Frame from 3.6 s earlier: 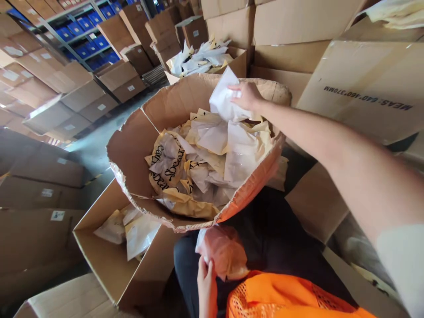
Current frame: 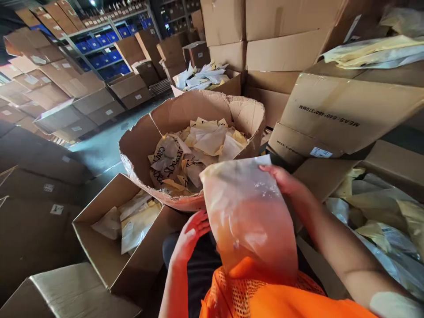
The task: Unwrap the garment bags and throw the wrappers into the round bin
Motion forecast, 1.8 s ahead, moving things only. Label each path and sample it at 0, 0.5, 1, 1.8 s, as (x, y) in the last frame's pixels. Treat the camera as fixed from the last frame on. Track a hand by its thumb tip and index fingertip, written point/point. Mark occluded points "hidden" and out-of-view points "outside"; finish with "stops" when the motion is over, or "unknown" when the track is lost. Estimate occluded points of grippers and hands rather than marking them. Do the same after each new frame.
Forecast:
white and yellow garment bag: (219, 189) (223, 221) (145, 216) (150, 209)
left hand: (195, 227)/(204, 212) (187, 264)/(200, 242) (125, 260)/(133, 246) (124, 268)/(131, 244)

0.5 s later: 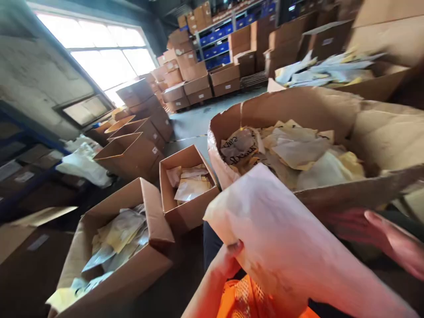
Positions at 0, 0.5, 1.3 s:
white and yellow garment bag: (285, 238) (217, 183) (223, 181)
left hand: (241, 243)/(254, 237) (198, 204)/(204, 199) (193, 209)/(202, 197)

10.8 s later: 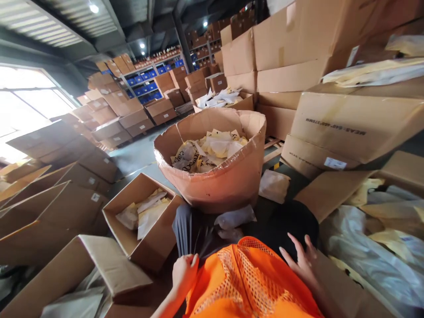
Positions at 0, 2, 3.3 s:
white and yellow garment bag: hidden (233, 151) (146, 150)
round cardboard bin: (211, 159) (201, 147) (226, 157)
left hand: (193, 252)/(193, 269) (197, 175)/(198, 181) (136, 178)/(135, 172)
right hand: (282, 246)/(289, 235) (218, 150)/(222, 149) (219, 154)/(226, 149)

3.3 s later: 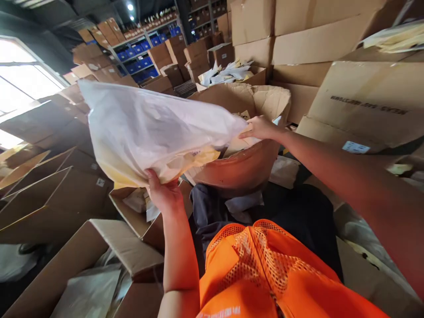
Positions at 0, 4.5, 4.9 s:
left hand: (149, 167)/(146, 159) (327, 202)/(310, 184) (237, 177)/(224, 160)

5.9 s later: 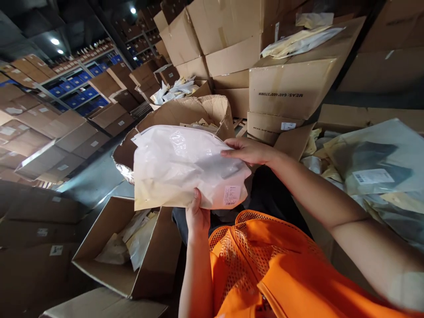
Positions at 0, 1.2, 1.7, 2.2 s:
white and yellow garment bag: hidden hidden (182, 124) (175, 109)
round cardboard bin: (182, 117) (185, 132) (178, 133) (181, 151)
right hand: (220, 154)/(223, 154) (201, 170)/(207, 170) stops

